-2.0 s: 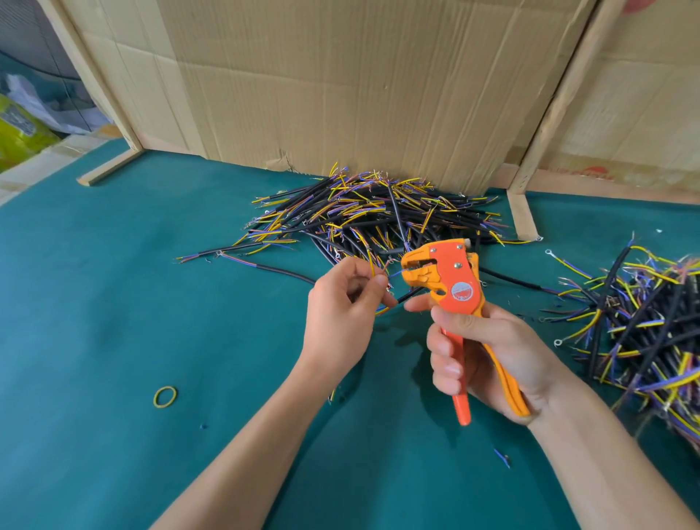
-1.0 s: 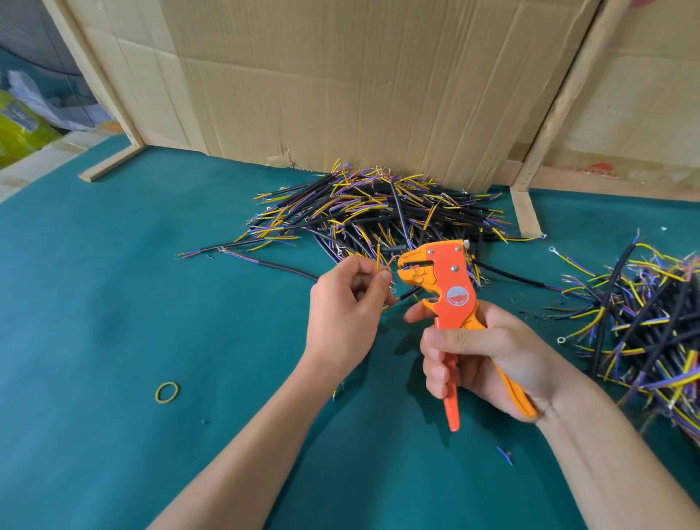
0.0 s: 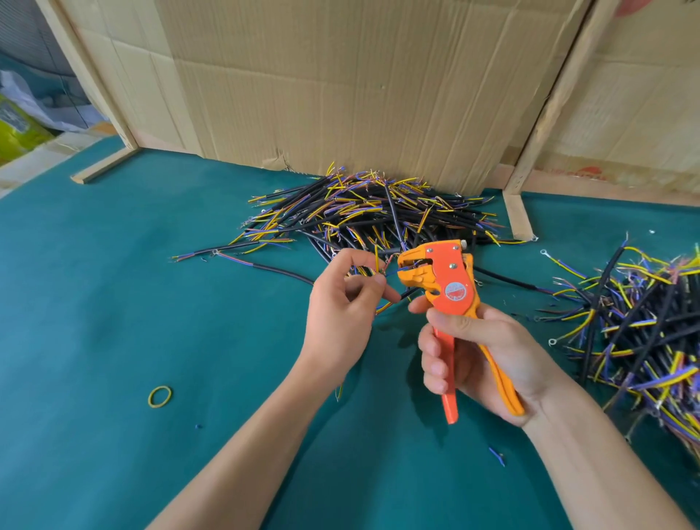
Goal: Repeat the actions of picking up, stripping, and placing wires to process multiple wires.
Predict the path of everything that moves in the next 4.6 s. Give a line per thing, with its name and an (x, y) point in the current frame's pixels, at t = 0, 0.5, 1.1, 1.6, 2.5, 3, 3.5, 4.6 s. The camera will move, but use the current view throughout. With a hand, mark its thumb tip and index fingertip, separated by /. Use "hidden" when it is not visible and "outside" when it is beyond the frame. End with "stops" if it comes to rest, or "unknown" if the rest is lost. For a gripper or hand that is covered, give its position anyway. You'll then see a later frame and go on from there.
orange wire stripper: (455, 305) (437, 313) (438, 308) (438, 315) (446, 310) (464, 299) (463, 300) (442, 320)
black sleeved wire with yellow and purple leads: (352, 297) (348, 294) (346, 293) (353, 294) (355, 294) (362, 331) hidden hidden
black sleeved wire with yellow and purple leads: (281, 271) (281, 271) (281, 271) (281, 271) (281, 271) (281, 271) (281, 271) (377, 304)
left hand: (377, 278)/(378, 275) (365, 276)/(372, 276) (364, 275)/(374, 274) (372, 274)/(382, 278) (373, 275)/(378, 277) (368, 256)/(369, 260) (437, 223)/(437, 231) (368, 296)/(386, 297)
right hand: (421, 326)/(406, 313) (413, 344)/(385, 318) (414, 329)/(384, 311) (407, 351)/(390, 325) (404, 329)/(397, 322) (436, 318)/(411, 299) (426, 328)/(411, 308) (416, 340)/(380, 326)

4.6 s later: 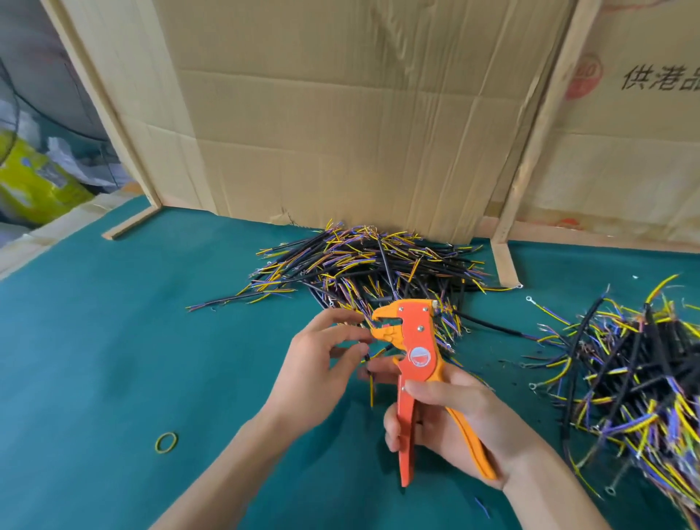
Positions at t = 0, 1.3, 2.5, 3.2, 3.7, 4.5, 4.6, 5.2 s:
orange wire stripper: (419, 368) (435, 345) (465, 334) (431, 347) (429, 348) (434, 346) (438, 343) (420, 364)
black sleeved wire with yellow and purple leads: (364, 352) (357, 362) (406, 374) (348, 390) (346, 377) (356, 371) (352, 365) (349, 341)
left hand: (358, 344)/(373, 345) (361, 337)/(355, 328) (378, 366)/(393, 355) (372, 340)/(374, 340) (362, 334)/(367, 333) (378, 350)/(367, 343) (371, 344)/(361, 342) (359, 332)/(357, 333)
right hand: (392, 388)/(366, 374) (422, 357)/(384, 340) (446, 340)/(412, 323) (409, 365)/(381, 336) (410, 365)/(379, 339) (420, 360)/(382, 335) (426, 355)/(385, 334) (401, 396)/(370, 372)

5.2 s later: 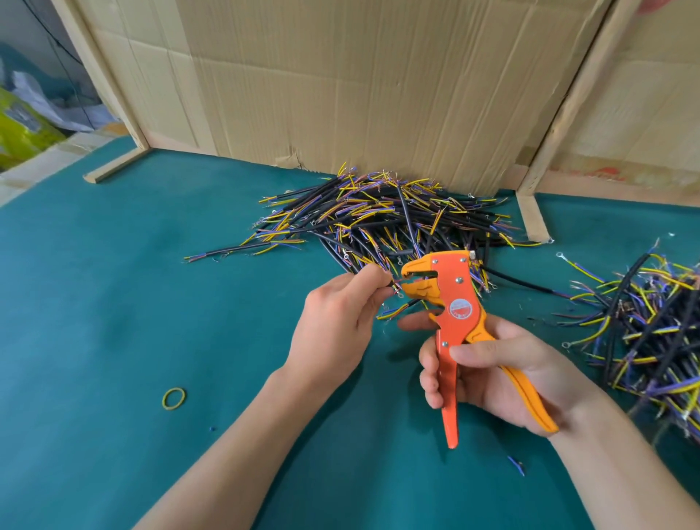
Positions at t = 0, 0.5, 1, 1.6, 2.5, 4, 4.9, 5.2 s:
orange wire stripper: (460, 321) (463, 320) (462, 308) (446, 322) (455, 323) (464, 317) (460, 324) (464, 318)
left hand: (386, 286)/(384, 287) (387, 287)/(387, 285) (383, 282)/(377, 282) (383, 288)/(379, 288) (381, 293)/(387, 287) (382, 299)/(384, 294) stops
right hand: (442, 355)/(399, 329) (433, 333)/(396, 333) (449, 332)/(409, 318) (417, 342)/(394, 320) (425, 342)/(409, 339) (423, 325)/(449, 344) (426, 344)/(434, 352) (423, 329)/(456, 350)

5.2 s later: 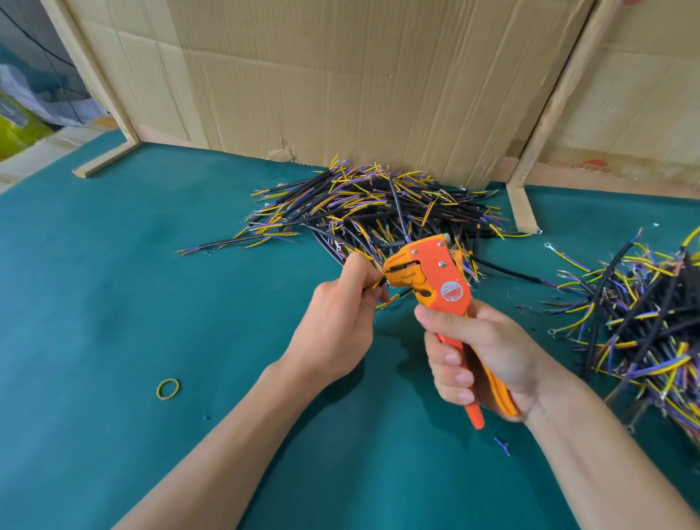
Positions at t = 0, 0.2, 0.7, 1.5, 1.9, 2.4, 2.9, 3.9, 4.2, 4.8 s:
orange wire stripper: (453, 305) (460, 301) (479, 285) (489, 291) (478, 294) (513, 292) (573, 272) (606, 260) (555, 269) (541, 278)
black sleeved wire with yellow and purple leads: hidden hidden hidden (359, 259) (431, 285) (458, 321) (483, 302) (514, 280) (474, 315) (429, 333)
right hand: (413, 316)/(446, 336) (422, 314)/(426, 320) (461, 297)/(439, 307) (462, 295)/(440, 288) (456, 304)/(429, 299) (487, 313)/(450, 289) (553, 279)/(491, 254) (586, 256)/(529, 235) (546, 277)/(464, 254) (515, 289)/(469, 269)

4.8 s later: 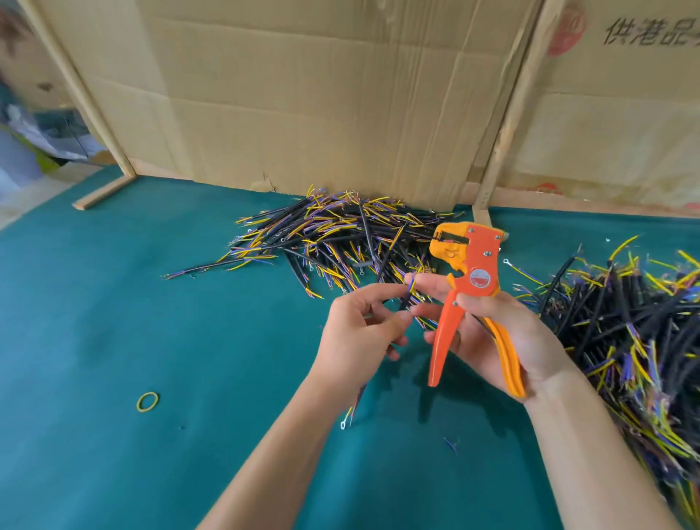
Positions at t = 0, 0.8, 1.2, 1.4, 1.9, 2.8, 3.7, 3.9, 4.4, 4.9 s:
orange wire stripper: (477, 291) (444, 297) (417, 307) (413, 309) (414, 309) (403, 319) (410, 318) (409, 315) (416, 306) (400, 318)
black sleeved wire with yellow and purple leads: (385, 344) (358, 339) (341, 338) (340, 343) (340, 346) (324, 307) (327, 307) (323, 314) (328, 335) (310, 304)
left hand: (404, 316)/(410, 294) (373, 281)/(372, 277) (353, 284)/(349, 301) (353, 304)/(358, 309) (368, 308)/(370, 314) (340, 288)/(344, 288) (348, 290)/(352, 291) (347, 286)/(344, 282) (346, 295)/(350, 282) (344, 271)/(342, 299)
right hand: (455, 301)/(418, 285) (417, 305)/(387, 284) (387, 323)/(364, 298) (386, 324)/(361, 301) (389, 322)/(364, 299) (383, 329)/(361, 326) (379, 326)/(364, 333) (375, 321)/(362, 327) (387, 319)/(373, 312) (380, 341)/(358, 330)

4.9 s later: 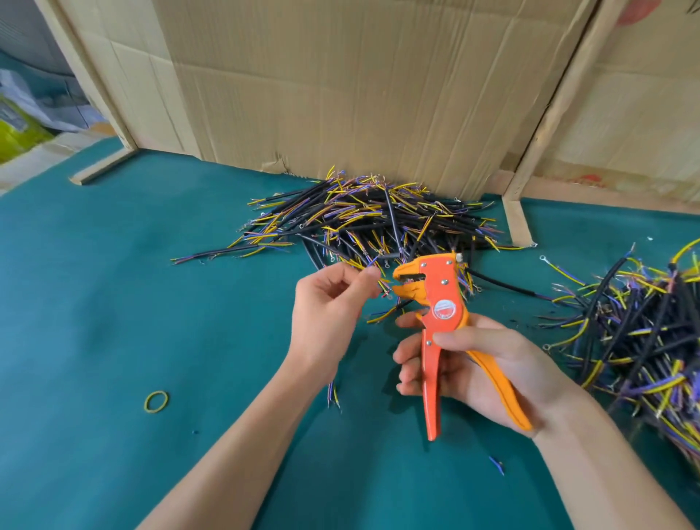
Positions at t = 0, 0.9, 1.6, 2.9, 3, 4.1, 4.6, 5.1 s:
black sleeved wire with yellow and purple leads: (339, 301) (353, 297) (356, 298) (367, 297) stops
left hand: (378, 265)/(374, 296) (378, 288)/(383, 284) (382, 292)/(388, 285) (381, 302)/(378, 289) (382, 302)/(378, 290) (388, 296)/(381, 288) stops
right hand: (425, 348)/(391, 331) (425, 343)/(392, 328) (420, 346)/(393, 332) (418, 332)/(397, 336) stops

